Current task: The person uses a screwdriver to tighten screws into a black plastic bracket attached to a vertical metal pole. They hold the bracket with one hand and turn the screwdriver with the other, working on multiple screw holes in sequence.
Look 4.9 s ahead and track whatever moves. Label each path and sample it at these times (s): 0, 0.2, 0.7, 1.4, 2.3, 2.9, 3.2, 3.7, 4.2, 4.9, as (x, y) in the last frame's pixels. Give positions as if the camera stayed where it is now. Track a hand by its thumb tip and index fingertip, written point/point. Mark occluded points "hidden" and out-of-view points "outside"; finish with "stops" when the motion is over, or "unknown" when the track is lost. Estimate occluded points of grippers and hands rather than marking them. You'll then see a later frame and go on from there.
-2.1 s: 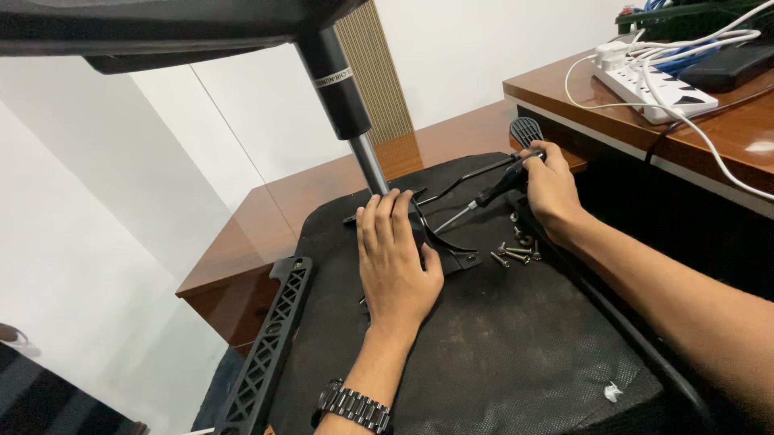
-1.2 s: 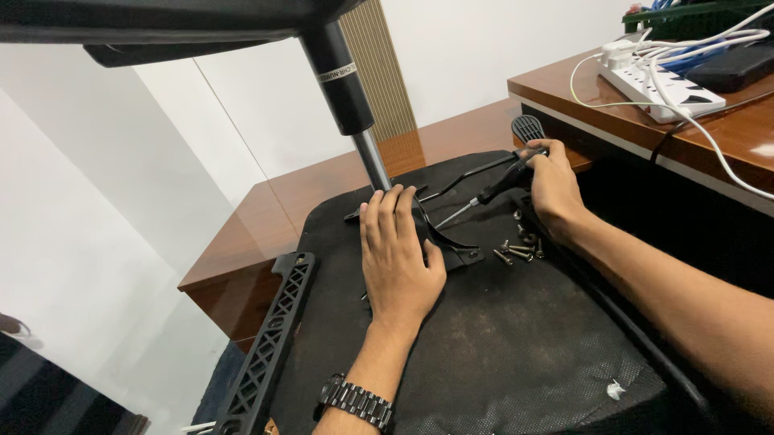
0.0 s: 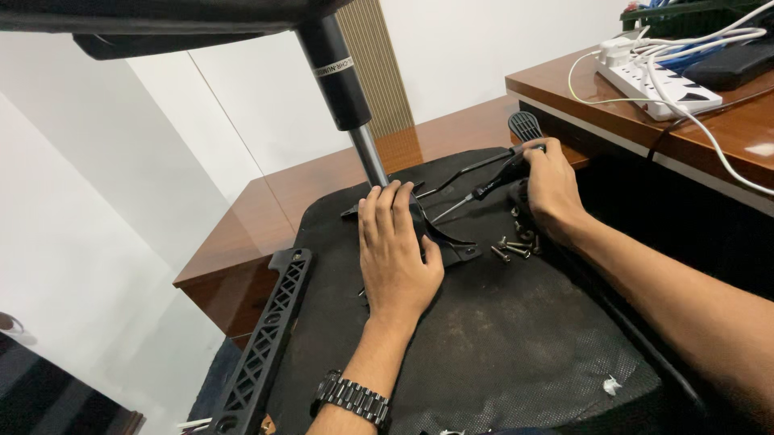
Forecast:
right hand: (529, 146)/(526, 144) (525, 153)/(538, 135) (527, 156)/(538, 139) (532, 155)/(524, 152) (520, 149)/(527, 159) (523, 151)/(521, 136) (521, 152)/(528, 154) (520, 161)/(524, 147) (512, 151)/(518, 142) (514, 160)/(521, 163)

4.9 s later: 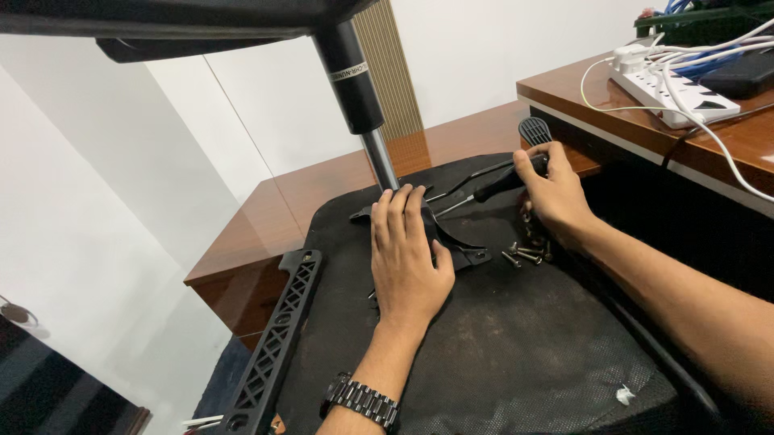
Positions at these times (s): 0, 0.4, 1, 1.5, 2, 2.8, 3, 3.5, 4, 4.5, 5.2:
black-handled screwdriver: (489, 191) (487, 191) (487, 191) (486, 190) (485, 191) (486, 188) (485, 189) (506, 198) stops
right hand: (523, 165)/(530, 167) (522, 164)/(527, 167) (530, 159)/(532, 166) (521, 154)/(515, 147) (521, 164)/(521, 152) (513, 163)/(522, 161) (517, 165)/(518, 154) (548, 147)/(542, 137) (542, 155)/(543, 144) (537, 164)/(543, 150) (539, 152)/(539, 140)

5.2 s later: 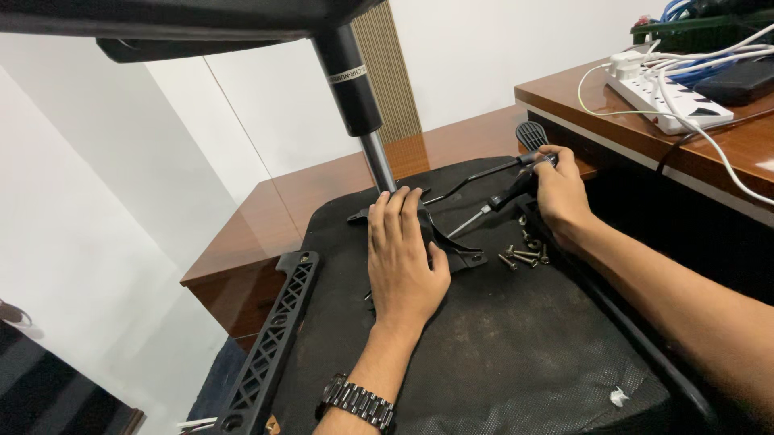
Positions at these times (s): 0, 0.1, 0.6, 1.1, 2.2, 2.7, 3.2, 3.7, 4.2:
right hand: (536, 157)/(536, 145) (531, 163)/(544, 150) (533, 164)/(543, 163) (533, 157)/(541, 166) (536, 167)/(537, 153) (537, 162)/(534, 150) (538, 163)/(531, 148) (535, 161)/(533, 148) (527, 158)/(531, 139)

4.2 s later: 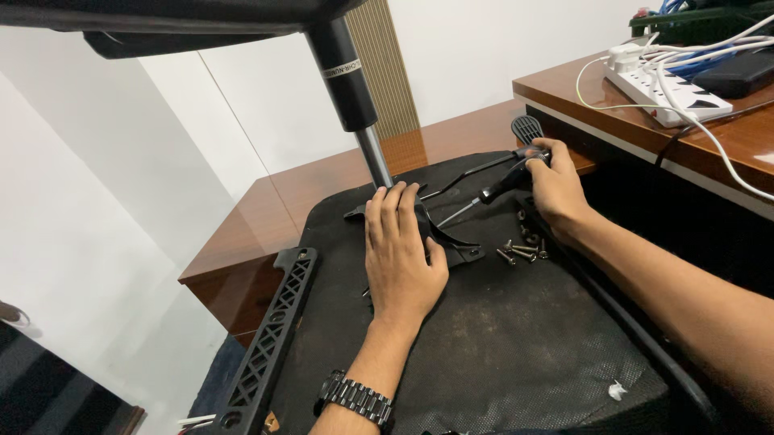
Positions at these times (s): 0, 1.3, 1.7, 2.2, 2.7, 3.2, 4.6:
right hand: (525, 152)/(529, 133) (535, 160)/(529, 152) (523, 156)/(531, 166) (535, 159)/(533, 162) (534, 157)/(529, 152) (525, 148)/(525, 135) (523, 160)/(531, 155)

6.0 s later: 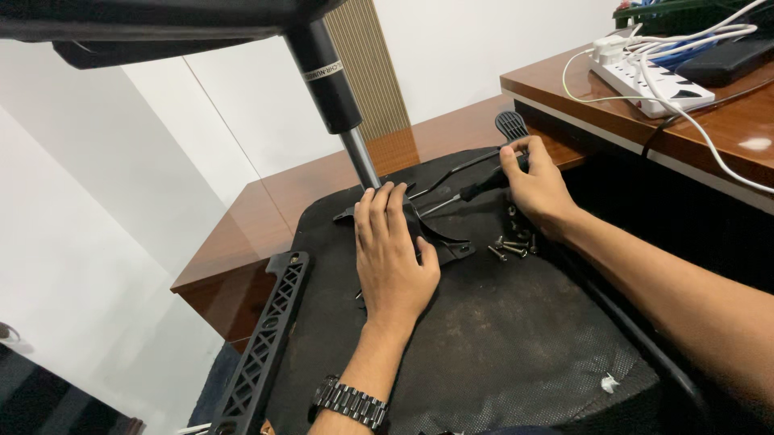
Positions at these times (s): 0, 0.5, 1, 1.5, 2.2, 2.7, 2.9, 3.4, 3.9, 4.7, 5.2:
right hand: (507, 154)/(514, 155) (509, 163)/(512, 151) (508, 157)/(505, 143) (505, 155)/(502, 144) (500, 160)/(506, 160) (501, 162)/(507, 159) (504, 155)/(515, 148) (519, 149)/(519, 130) (526, 154)/(519, 146) (514, 151)/(517, 153) (510, 151)/(519, 158)

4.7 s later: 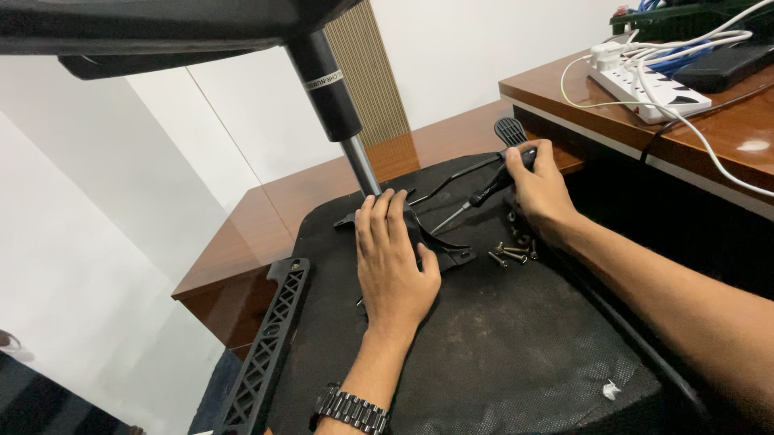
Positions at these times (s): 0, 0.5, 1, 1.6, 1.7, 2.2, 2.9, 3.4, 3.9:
right hand: (512, 156)/(515, 159) (509, 156)/(518, 163) (512, 158)/(517, 163) (519, 161)/(517, 156) (517, 153)/(513, 137) (515, 158)/(516, 139) (513, 161)/(524, 152) (517, 162)/(515, 151) (516, 155)/(511, 142)

